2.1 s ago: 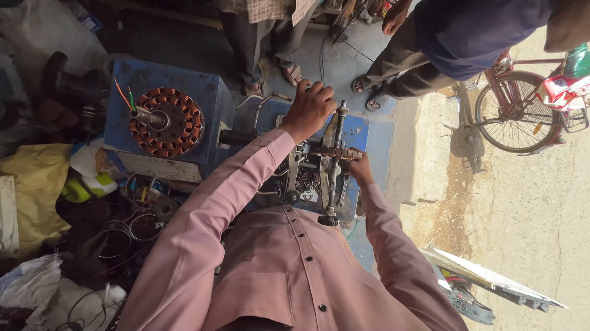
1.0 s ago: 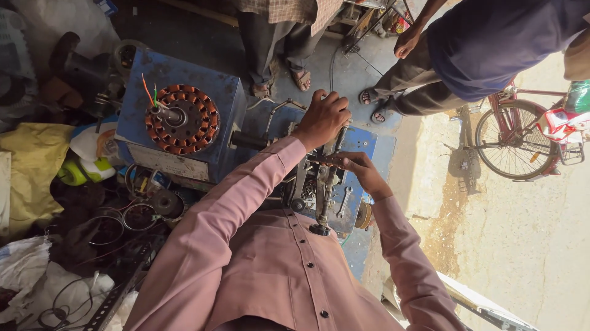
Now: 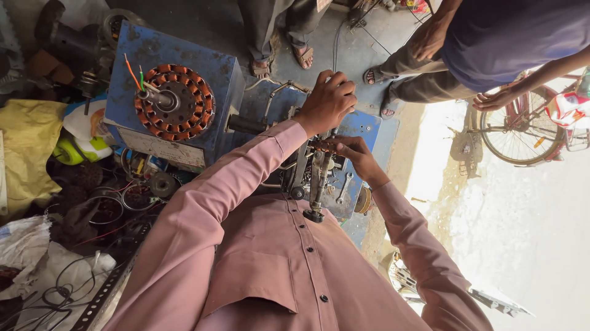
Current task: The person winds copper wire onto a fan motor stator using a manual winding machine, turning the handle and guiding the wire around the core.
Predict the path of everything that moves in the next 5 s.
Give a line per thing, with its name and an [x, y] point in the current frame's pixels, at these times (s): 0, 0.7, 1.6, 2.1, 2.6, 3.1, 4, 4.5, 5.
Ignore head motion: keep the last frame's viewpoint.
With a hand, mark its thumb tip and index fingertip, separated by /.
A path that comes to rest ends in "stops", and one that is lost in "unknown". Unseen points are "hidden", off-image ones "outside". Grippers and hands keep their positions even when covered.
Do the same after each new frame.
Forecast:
small copper-wound stator core without shaft: [332, 146] [312, 110] [325, 141] stops
right hand: [336, 145]/[325, 143] [334, 87]/[336, 82] [343, 108]/[334, 114] [324, 118]/[327, 113] [323, 114]/[327, 109] [325, 112]/[328, 107] [324, 114]/[328, 109] [325, 113]/[325, 108] [324, 114]/[322, 107]

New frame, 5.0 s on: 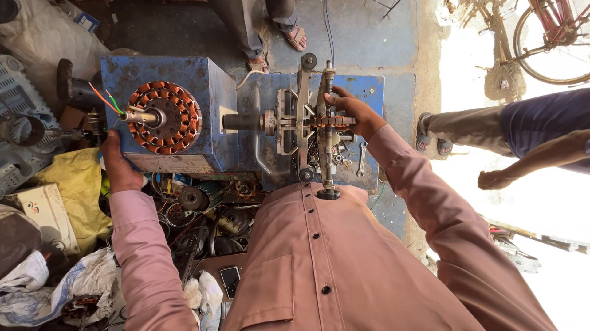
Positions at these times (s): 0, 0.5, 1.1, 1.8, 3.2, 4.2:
small copper-wound stator core without shaft: [333, 121] [334, 122] [329, 124] [321, 119] [333, 126] [337, 123]
left hand: [110, 134]/[119, 128] [110, 132]/[117, 126] [104, 142]/[112, 134] [75, 141]/[86, 127] [108, 138]/[113, 132] [114, 135]/[121, 131]

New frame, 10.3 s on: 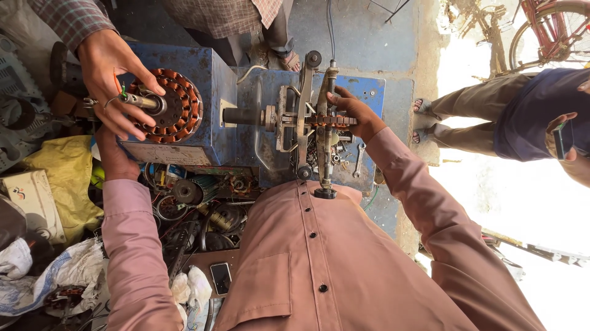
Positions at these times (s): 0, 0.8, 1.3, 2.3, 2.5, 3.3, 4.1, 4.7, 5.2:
left hand: [111, 115]/[123, 103] [115, 112]/[122, 101] [117, 118]/[127, 115] [121, 118]/[131, 112] [121, 116]/[130, 110] [122, 116]/[129, 104] [177, 144]/[160, 132] [365, 111]/[368, 90] [313, 129]/[308, 119]
right hand: [330, 93]/[329, 86] [330, 95]/[328, 88] [333, 97]/[330, 91] [334, 97]/[335, 91] [335, 98]/[337, 92] [338, 97]/[337, 91] [315, 130]/[354, 109] [342, 130]/[357, 114] [340, 122]/[351, 108]

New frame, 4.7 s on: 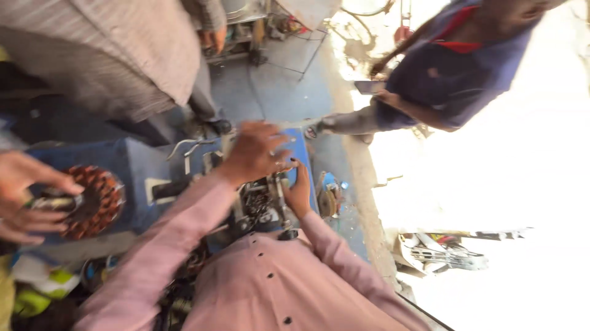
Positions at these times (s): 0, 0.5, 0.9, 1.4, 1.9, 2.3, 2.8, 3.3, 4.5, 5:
small copper-wound stator core without shaft: [279, 167] [276, 162] [272, 158] [264, 155] [281, 161] [278, 171] [274, 180] [278, 174] [276, 169] [266, 172]
left hand: [289, 158]/[288, 139] [250, 182]/[245, 174] [260, 182]/[257, 181] [262, 178]/[259, 181] [260, 178]/[256, 183] [262, 153]/[258, 154] [263, 136]/[261, 139] [262, 133]/[263, 136] [251, 132]/[250, 135] [252, 132]/[253, 133]
right hand: [285, 176]/[295, 158] [280, 169]/[287, 155] [274, 166]/[280, 149] [269, 166]/[266, 152] [276, 184]/[273, 171] [265, 201]/[268, 180] [241, 211]/[245, 189] [297, 175]/[302, 166] [287, 166]/[281, 161] [268, 175]/[263, 171]

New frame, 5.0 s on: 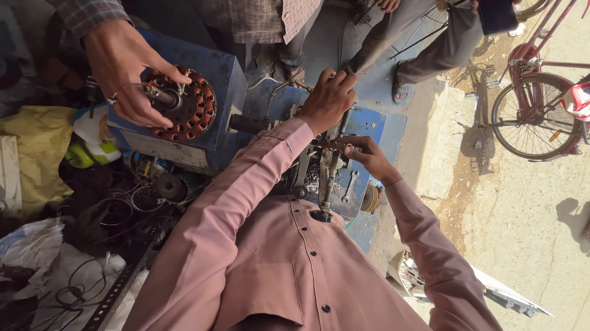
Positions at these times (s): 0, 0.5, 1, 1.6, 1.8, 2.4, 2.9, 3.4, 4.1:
left hand: [347, 99]/[346, 101] [349, 101]/[347, 100] [46, 168]/[23, 151] [71, 122]/[66, 126] [68, 129]/[48, 134] [238, 178]/[237, 178] [245, 180]/[236, 181] [112, 157]/[120, 145] [102, 105]/[123, 94]
right hand: [343, 150]/[335, 142] [336, 149]/[329, 141] [363, 115]/[346, 118] [337, 123]/[330, 125] [344, 120]/[337, 122] [339, 120]/[335, 115] [336, 116]/[335, 113] [339, 117]/[337, 113] [340, 120]/[335, 115]

